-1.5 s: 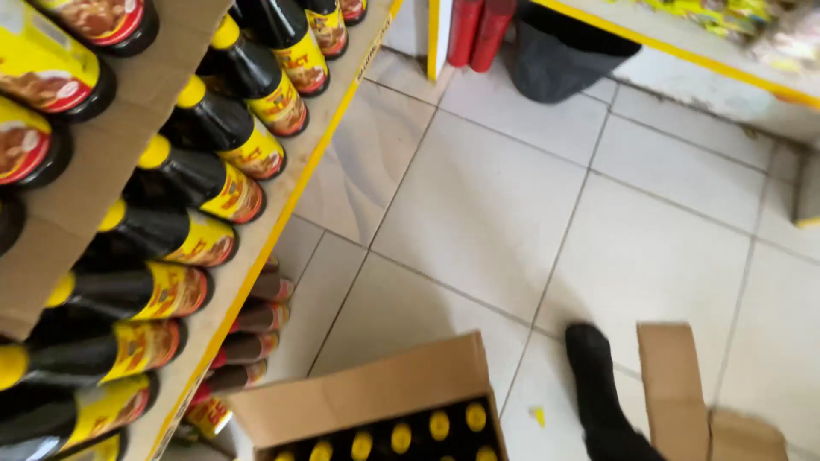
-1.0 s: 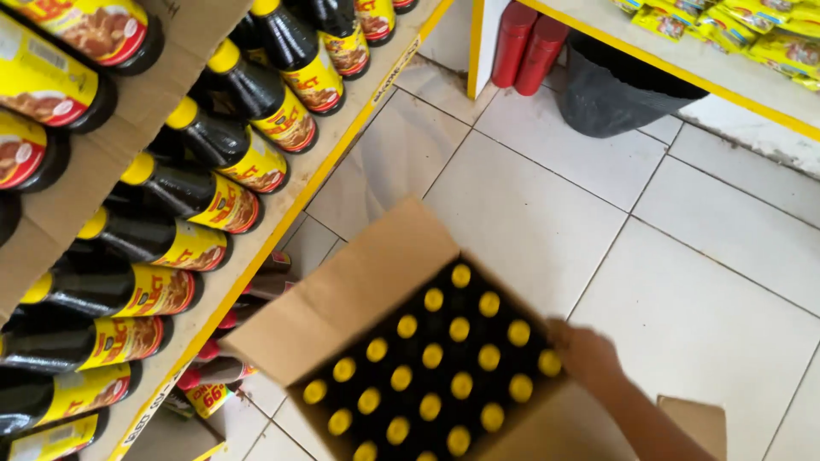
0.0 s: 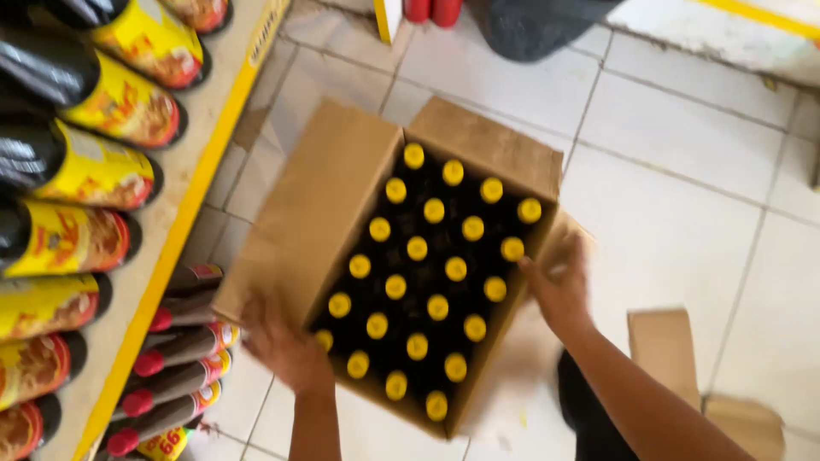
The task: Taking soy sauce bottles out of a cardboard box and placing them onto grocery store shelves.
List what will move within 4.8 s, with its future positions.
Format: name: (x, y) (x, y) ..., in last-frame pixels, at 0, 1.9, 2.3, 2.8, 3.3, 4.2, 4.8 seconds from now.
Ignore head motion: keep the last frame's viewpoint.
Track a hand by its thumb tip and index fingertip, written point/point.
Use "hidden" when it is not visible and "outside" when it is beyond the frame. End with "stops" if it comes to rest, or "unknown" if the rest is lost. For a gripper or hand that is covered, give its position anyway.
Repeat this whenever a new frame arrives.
open cardboard box: (423, 282) (432, 251) (424, 252) (414, 258) (419, 237) stops
yellow-capped soy sauce bottle: (527, 214) (527, 214) (527, 214) (527, 214) (524, 210) (516, 197) (608, 194)
left hand: (282, 315)/(261, 309) (317, 303)/(310, 295) (312, 288)/(302, 277) (303, 293)/(294, 280) (356, 272)/(337, 250) (512, 227)/(483, 167) (565, 279)/(520, 199)
right hand: (526, 257)/(567, 233) (520, 262)/(529, 254) (518, 261)/(527, 252) (502, 255)/(515, 250) (500, 237)/(502, 226) (535, 192)/(509, 170) (615, 87)/outside

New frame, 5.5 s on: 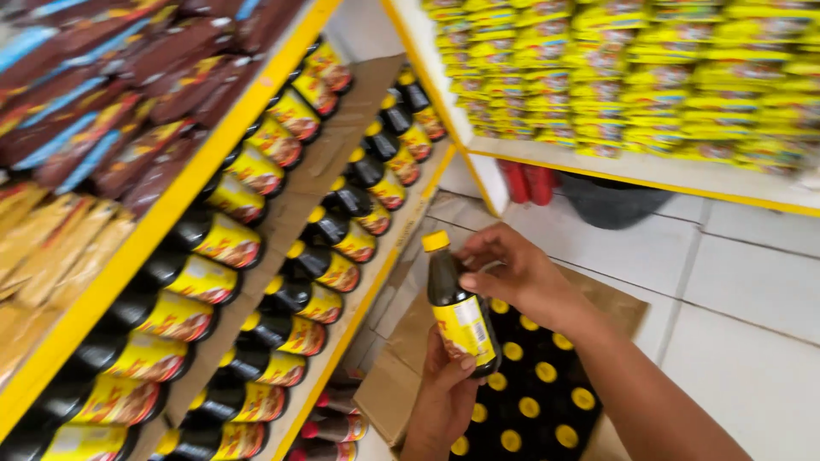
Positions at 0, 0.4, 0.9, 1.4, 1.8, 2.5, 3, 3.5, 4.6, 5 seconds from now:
yellow-capped soy sauce bottle: (460, 311) (372, 283) (289, 220) (253, 200) (244, 196) (244, 196) (239, 194) hidden hidden (226, 198)
yellow-capped soy sauce bottle: (553, 321) (553, 321) (553, 321) (553, 321) (553, 321) (553, 321) (553, 321) (560, 326) (534, 302) (503, 296)
left hand: (468, 359)/(453, 318) (377, 331)/(368, 296) (298, 254)/(265, 233) (274, 228)/(246, 219) (273, 229)/(257, 221) (281, 230)/(268, 211) (282, 234)/(271, 210) (526, 354)/(527, 343) (567, 331)/(534, 292) (489, 299)/(487, 274)
right hand: (467, 283)/(467, 252) (391, 306)/(383, 261) (281, 252)/(284, 195) (256, 219)/(256, 173) (263, 209)/(256, 167) (273, 209)/(267, 179) (401, 307)/(397, 300) (550, 330)/(549, 330) (530, 297)/(538, 273) (514, 268)/(518, 260)

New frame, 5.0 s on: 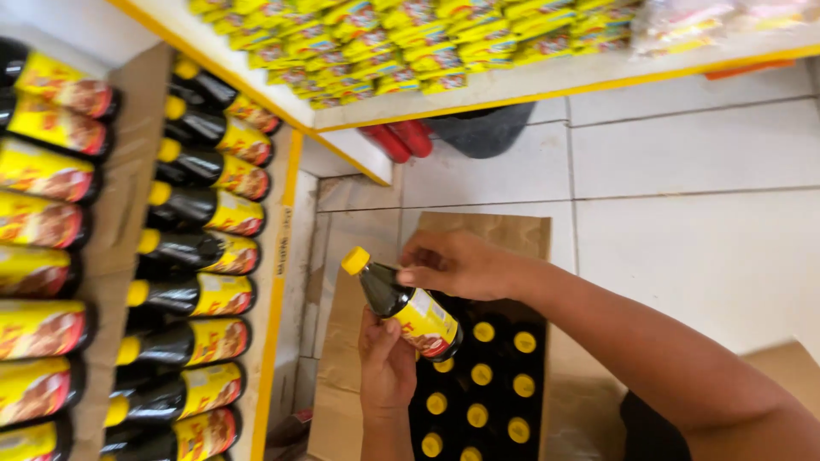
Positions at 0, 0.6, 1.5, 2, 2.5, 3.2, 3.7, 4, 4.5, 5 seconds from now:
yellow-capped soy sauce bottle: (410, 310) (296, 303) (7, 316) (32, 269) (25, 268) (50, 280) (46, 280) stops
yellow-capped soy sauce bottle: (453, 295) (453, 295) (453, 295) (453, 295) (453, 295) (453, 295) (464, 293) (455, 300) (475, 299) (450, 297)
left hand: (396, 322)/(386, 291) (279, 328)/(283, 286) (66, 331)/(18, 331) (63, 292)/(7, 295) (90, 295)/(56, 273) (136, 323)/(121, 294) (455, 332)/(454, 326) (467, 315)/(448, 297) (497, 319)/(471, 293) (474, 315)/(447, 288)
right hand: (402, 286)/(408, 268) (327, 350)/(311, 289) (99, 313)/(29, 262) (89, 289)/(51, 232) (89, 279)/(46, 238) (250, 327)/(201, 314) (459, 305)/(456, 300) (466, 301)/(443, 286) (495, 310)/(471, 292) (442, 303)/(421, 274)

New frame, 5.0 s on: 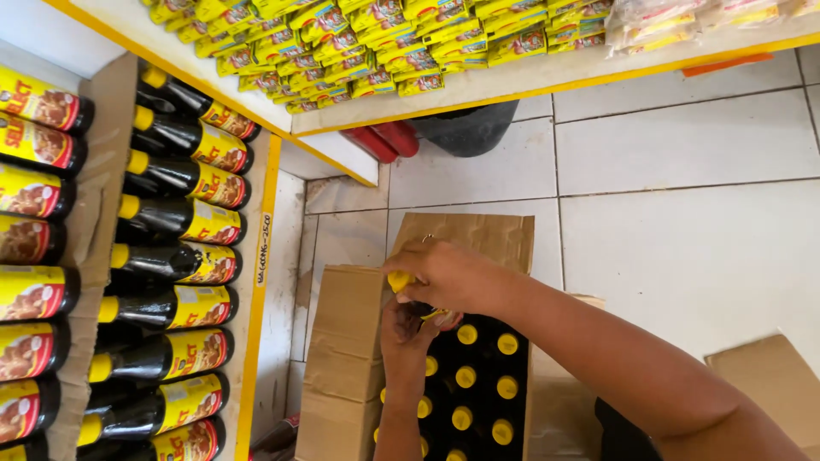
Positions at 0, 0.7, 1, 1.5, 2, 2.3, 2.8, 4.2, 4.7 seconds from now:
yellow-capped soy sauce bottle: (415, 297) (361, 287) (314, 267) (129, 225) (53, 180) (29, 191) outside hidden hidden
left hand: (441, 316)/(416, 288) (335, 304)/(348, 274) (274, 288)/(289, 260) (89, 260)/(88, 232) (43, 225)/(5, 207) (47, 226)/(14, 215) (56, 268)/(26, 248) (334, 297)/(331, 283) (408, 312)/(395, 295)
right hand: (404, 302)/(384, 273) (384, 294)/(370, 271) (329, 322)/(324, 250) (139, 278)/(126, 200) (59, 225)/(59, 160) (66, 220)/(62, 167) (62, 243)/(34, 191) (405, 298)/(398, 293) (415, 303)/(398, 287)

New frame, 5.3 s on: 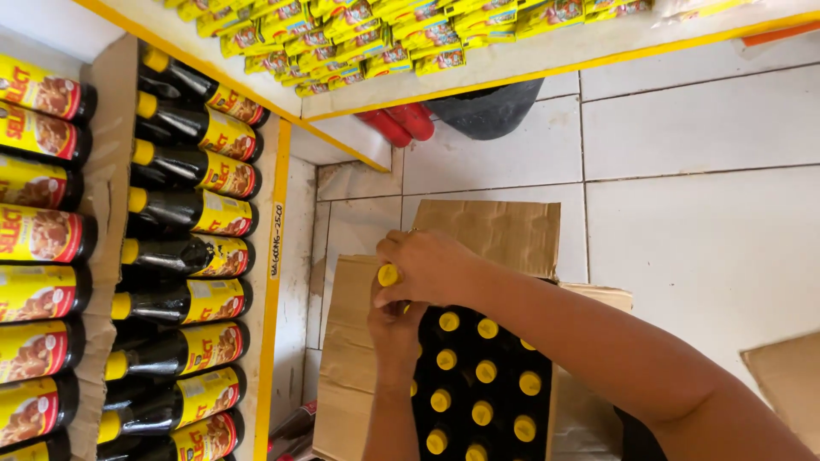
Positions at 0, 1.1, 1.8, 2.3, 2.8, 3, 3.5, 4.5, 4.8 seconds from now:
yellow-capped soy sauce bottle: (396, 289) (262, 259) outside (2, 150) (8, 147) (18, 130) outside (9, 160) (7, 158)
left hand: (426, 293)/(398, 266) (240, 277)/(230, 240) (123, 230)/(117, 207) (121, 230)/(118, 205) (126, 237)/(117, 208) (125, 240)/(112, 207) (119, 239)/(103, 207) stops
right hand: (384, 300)/(391, 264) (306, 308)/(295, 244) (100, 194)/(55, 135) (81, 176)/(58, 117) (90, 183)/(42, 111) (85, 173)/(48, 100) (68, 195)/(54, 149) (69, 193)/(26, 128) (83, 198)/(49, 131)

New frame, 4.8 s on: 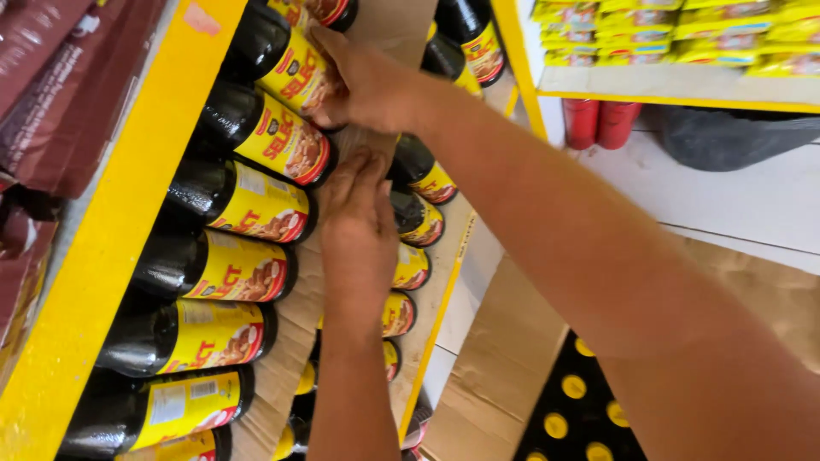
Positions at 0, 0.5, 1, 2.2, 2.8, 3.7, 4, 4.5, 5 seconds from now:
yellow-capped soy sauce bottle: (764, 421) (764, 421) (764, 421) outside (730, 371) (419, 31) outside outside (319, 12)
left hand: (383, 184)/(379, 154) (383, 197)/(352, 160) (692, 396)/(697, 360) (819, 451)/(746, 356) (695, 397)/(733, 365) (409, 97)/(413, 77) (366, 90)/(353, 64) (391, 102)/(363, 45) (377, 104)/(342, 57)
right hand: (329, 126)/(315, 39) (550, 286)/(529, 257) (739, 381)/(741, 374) outside (786, 327)/(766, 293) (439, 125)/(447, 40) (376, 46)/outside (389, 57)/outside (362, 62)/outside

